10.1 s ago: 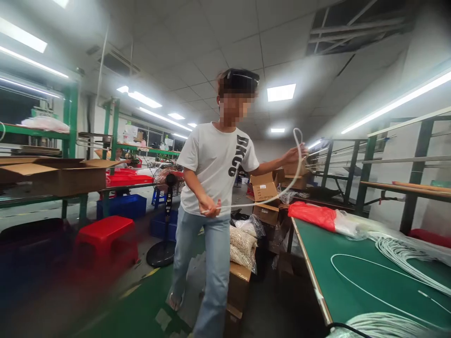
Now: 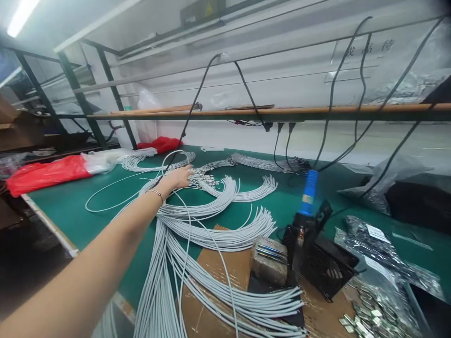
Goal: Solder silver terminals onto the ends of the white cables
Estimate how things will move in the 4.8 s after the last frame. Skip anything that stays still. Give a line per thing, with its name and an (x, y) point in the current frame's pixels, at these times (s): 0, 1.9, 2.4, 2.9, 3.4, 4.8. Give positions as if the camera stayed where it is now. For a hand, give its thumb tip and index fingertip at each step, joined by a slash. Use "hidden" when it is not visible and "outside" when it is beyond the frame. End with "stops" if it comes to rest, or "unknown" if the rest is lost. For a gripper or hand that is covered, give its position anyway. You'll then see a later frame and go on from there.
single white cable: (188, 216) (167, 223) (163, 236) (168, 272) (185, 278) (198, 279)
left hand: (197, 180)/(198, 175) (169, 188)/(165, 184) (179, 195)/(180, 189) (260, 327)/(262, 295) outside outside

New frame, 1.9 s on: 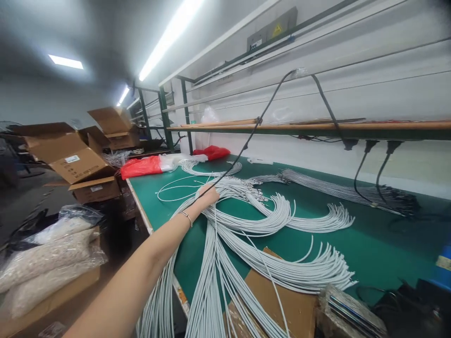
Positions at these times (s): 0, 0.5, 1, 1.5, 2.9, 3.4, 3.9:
single white cable: (216, 225) (214, 238) (229, 279) (245, 293) (263, 303) (269, 308) (265, 306)
left hand: (222, 193)/(218, 189) (232, 203)/(232, 197) outside outside outside outside outside

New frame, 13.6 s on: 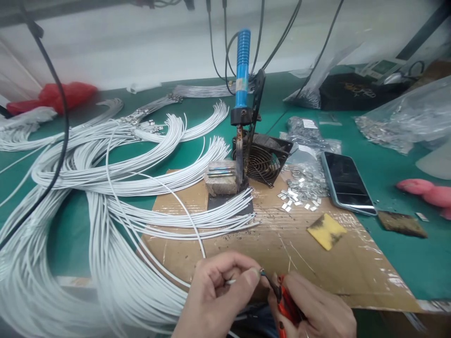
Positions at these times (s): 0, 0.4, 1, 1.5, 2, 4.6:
red-handled scissors: hidden (324, 291) (279, 293) (293, 281) (302, 282) (381, 274)
left hand: (265, 266)/(265, 281) (249, 254)/(252, 273) (251, 254)/(250, 272) (260, 260)/(250, 289) (259, 273)/(257, 301) (236, 250)/(239, 263)

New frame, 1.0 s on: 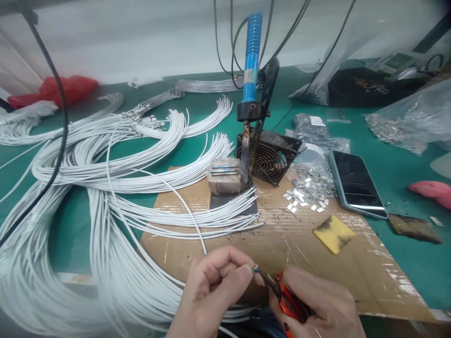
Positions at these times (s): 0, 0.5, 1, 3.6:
red-handled scissors: (285, 299) (302, 287) (311, 289) (397, 284)
left hand: (260, 261)/(257, 278) (267, 265)/(255, 295) (264, 277)/(262, 306) (242, 254)/(245, 267)
right hand: (280, 284)/(306, 317) (271, 278)/(263, 274) (276, 276)/(275, 295) (347, 253)/(368, 316)

